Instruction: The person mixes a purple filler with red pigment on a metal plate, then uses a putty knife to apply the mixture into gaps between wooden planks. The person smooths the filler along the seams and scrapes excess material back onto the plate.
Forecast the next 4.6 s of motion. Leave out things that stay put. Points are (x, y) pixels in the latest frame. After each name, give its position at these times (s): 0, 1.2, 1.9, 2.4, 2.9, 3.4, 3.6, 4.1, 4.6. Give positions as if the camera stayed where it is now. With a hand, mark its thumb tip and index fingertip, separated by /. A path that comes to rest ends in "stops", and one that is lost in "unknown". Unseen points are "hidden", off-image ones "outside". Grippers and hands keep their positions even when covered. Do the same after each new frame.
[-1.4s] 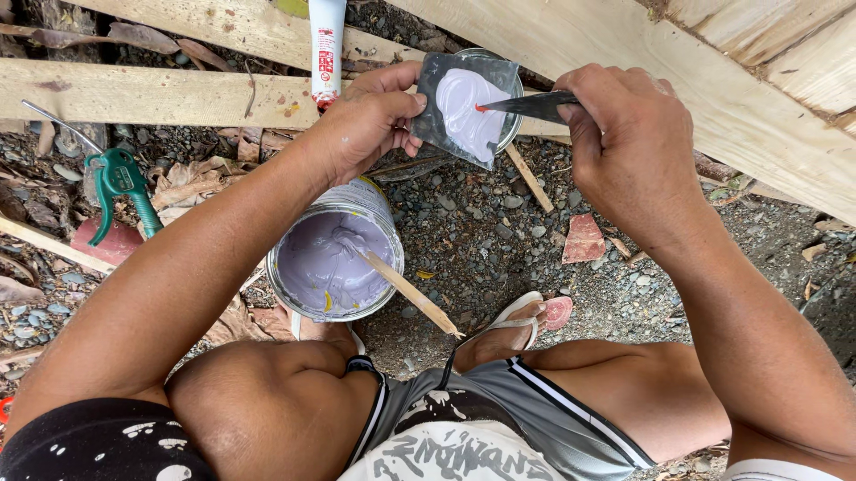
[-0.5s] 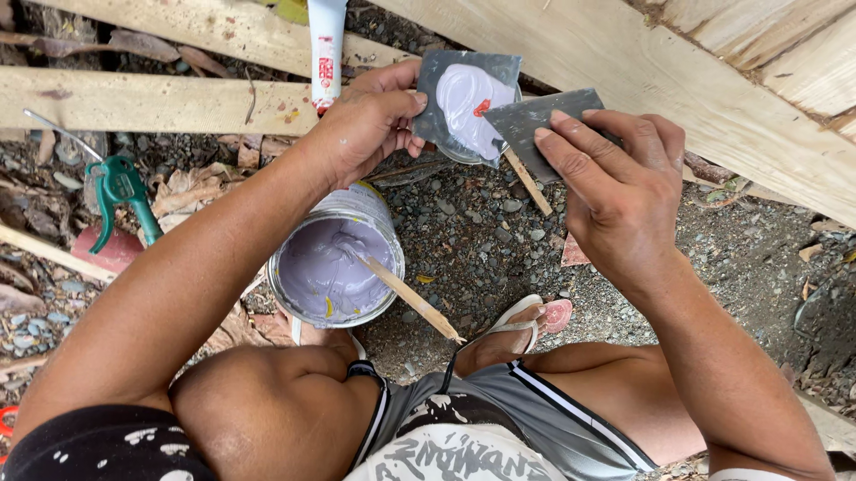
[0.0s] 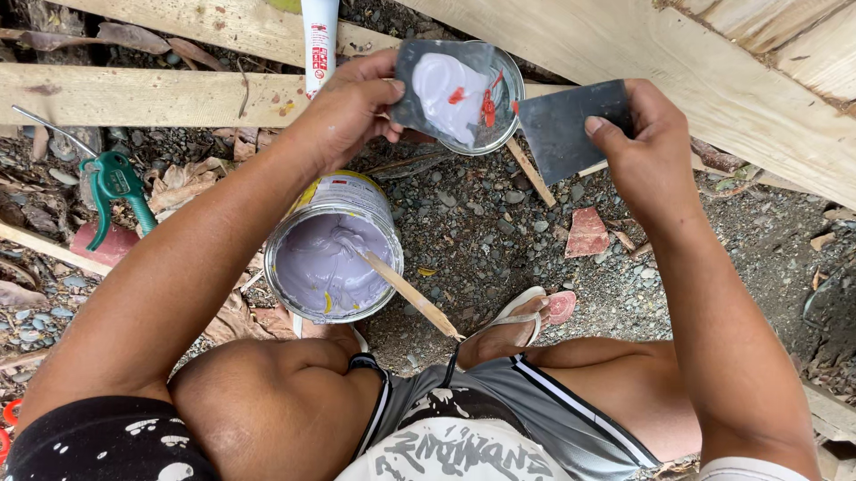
metal mixing plate with purple filler: (443, 91) (392, 76) (398, 73) (434, 97) hidden hidden hidden hidden hidden
dark flat putty scraper: (575, 128) (521, 115) (531, 136) (582, 152) hidden hidden hidden hidden hidden
left hand: (402, 87)/(426, 66) (354, 76)/(376, 60) (358, 73)/(381, 57) (391, 85)/(411, 56) unknown
right hand: (589, 125)/(595, 108) (545, 116)/(536, 109) (546, 129)/(550, 120) (612, 159)/(601, 141) unknown

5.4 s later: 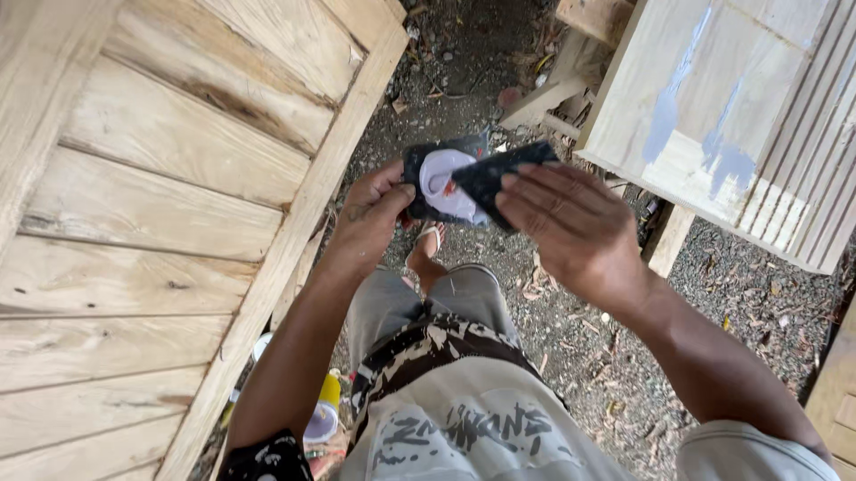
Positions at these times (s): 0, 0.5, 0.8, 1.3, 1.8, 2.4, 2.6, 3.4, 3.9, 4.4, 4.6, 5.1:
metal mixing plate with purple filler: (445, 180) (489, 110) (498, 61) outside outside (503, 29) (500, 39) (507, 3) (512, 7) (530, 7) stops
dark flat putty scraper: (508, 182) (585, 85) (565, 67) outside outside (581, 8) outside outside (590, 3) (569, 43) outside outside
left hand: (411, 187)/(433, 166) (454, 113)/(474, 98) (467, 57)/(489, 50) (465, 4)/outside outside (472, 7)/(501, 11) (473, 9)/(499, 15) outside outside (500, 6)/(523, 0) (504, 3)/(526, 7) outside
right hand: (520, 195)/(503, 198) (595, 77)/(594, 57) (578, 63)/(573, 44) (554, 15)/(528, 1) (548, 1)/outside outside outside (567, 9)/outside (611, 4)/(609, 3) (583, 40)/(580, 40) (598, 11)/outside (586, 10)/outside

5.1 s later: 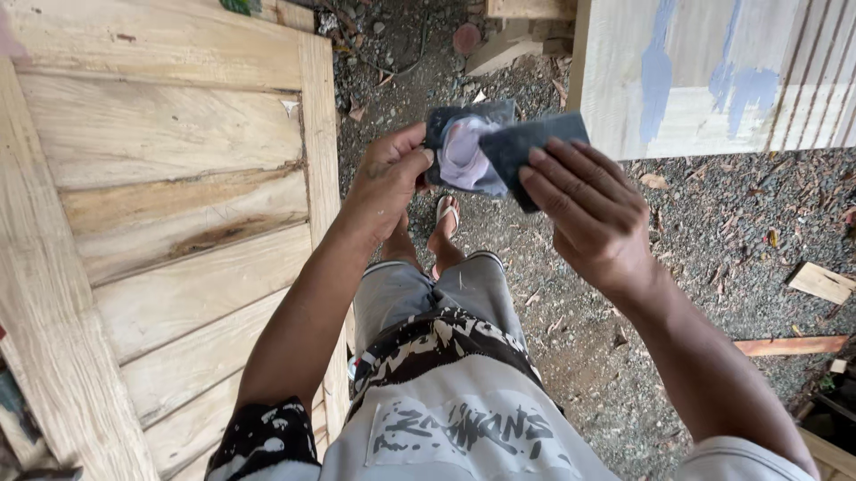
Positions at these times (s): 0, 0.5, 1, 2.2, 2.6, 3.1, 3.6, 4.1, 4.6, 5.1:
metal mixing plate with purple filler: (467, 148) (467, 147) (469, 136) (494, 137) (485, 146) (482, 148) (499, 71) (570, 5) outside outside
dark flat putty scraper: (532, 156) (521, 165) (506, 170) (537, 178) (551, 158) (543, 162) (560, 97) outside (657, 33) (598, 32)
left hand: (431, 149)/(455, 131) (432, 138)/(455, 114) (434, 124)/(460, 101) (461, 139)/(487, 134) (449, 141)/(471, 131) (448, 130)/(469, 119) (461, 58)/(486, 49) outside outside outside
right hand: (532, 172)/(509, 172) (523, 167)/(500, 170) (530, 170)/(499, 173) (552, 204)/(524, 194) (553, 182)/(531, 176) (538, 180)/(520, 179) (583, 126)/(559, 116) outside (682, 23)/(677, 21) (626, 26)/(614, 19)

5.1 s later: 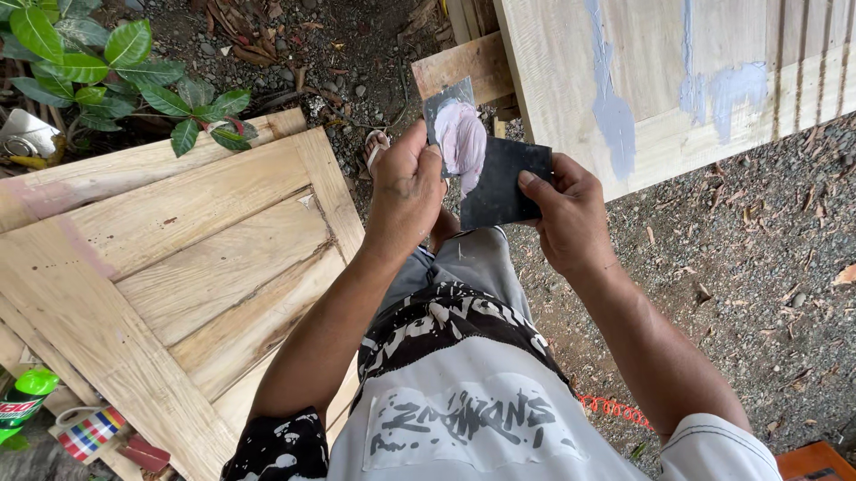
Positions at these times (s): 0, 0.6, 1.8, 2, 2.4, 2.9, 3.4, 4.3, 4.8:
metal mixing plate with purple filler: (453, 127) (454, 100) (393, 35) (384, 15) outside outside outside hidden hidden
dark flat putty scraper: (506, 183) (498, 126) (442, 79) (432, 32) outside outside hidden hidden hidden
left hand: (434, 144)/(449, 154) (419, 118)/(444, 102) (346, 49)/(382, 32) (333, 43)/(368, 26) outside outside outside unknown
right hand: (527, 177)/(519, 164) (519, 149)/(485, 130) (457, 133)/(425, 103) (466, 101)/(407, 72) outside outside unknown

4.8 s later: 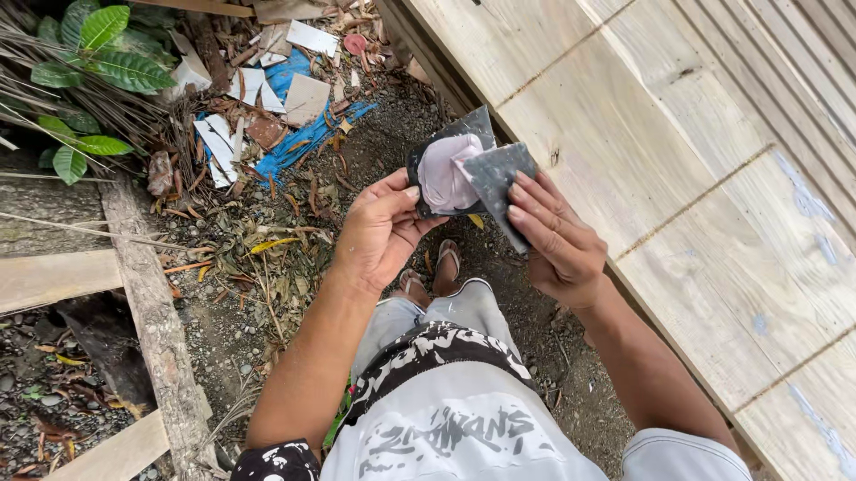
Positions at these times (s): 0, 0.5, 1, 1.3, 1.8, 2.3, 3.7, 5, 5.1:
metal mixing plate with purple filler: (449, 167) (454, 114) (386, 74) (355, 52) (364, 41) (419, 3) outside outside outside
dark flat putty scraper: (502, 190) (565, 128) (458, 84) (443, 92) (429, 28) outside outside outside outside
left hand: (415, 185)/(433, 168) (409, 130)/(428, 115) (342, 83)/(364, 65) (314, 63)/(333, 46) (329, 47)/(348, 36) outside outside outside outside
right hand: (539, 224)/(512, 203) (590, 153)/(592, 131) (468, 112)/(475, 96) (460, 113)/(473, 99) (456, 29)/(455, 13) outside outside outside outside

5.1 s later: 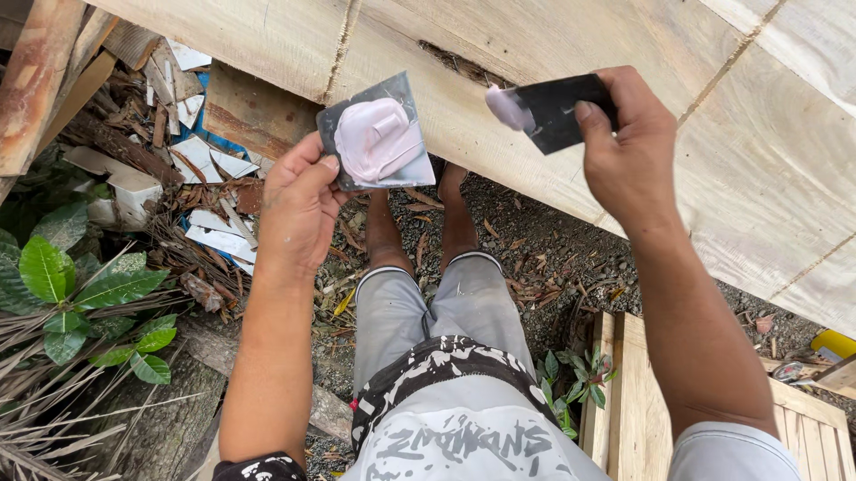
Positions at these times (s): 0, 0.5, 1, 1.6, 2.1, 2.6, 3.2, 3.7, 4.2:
metal mixing plate with purple filler: (376, 136) (375, 151) (358, 140) (419, 115) (439, 106) (444, 86) (374, 42) (355, 38) (333, 28)
dark flat putty scraper: (558, 111) (499, 111) (488, 117) (496, 137) (478, 127) (499, 125) (528, 112) (461, 92) (454, 99)
left hand: (335, 158)/(351, 126) (330, 168)/(348, 140) (310, 155)/(329, 128) (384, 135)/(404, 115) (402, 101)/(432, 79) (411, 87)/(441, 69) (329, 47)/(355, 21) (305, 50)/(327, 21) (281, 44)/(305, 17)
right hand: (578, 101)/(578, 92) (496, 154)/(476, 118) (485, 156)/(466, 121) (533, 161)/(523, 145) (506, 161)/(480, 131) (521, 124)/(521, 105) (544, 113)/(545, 98) (456, 133)/(442, 93) (446, 138)/(430, 100)

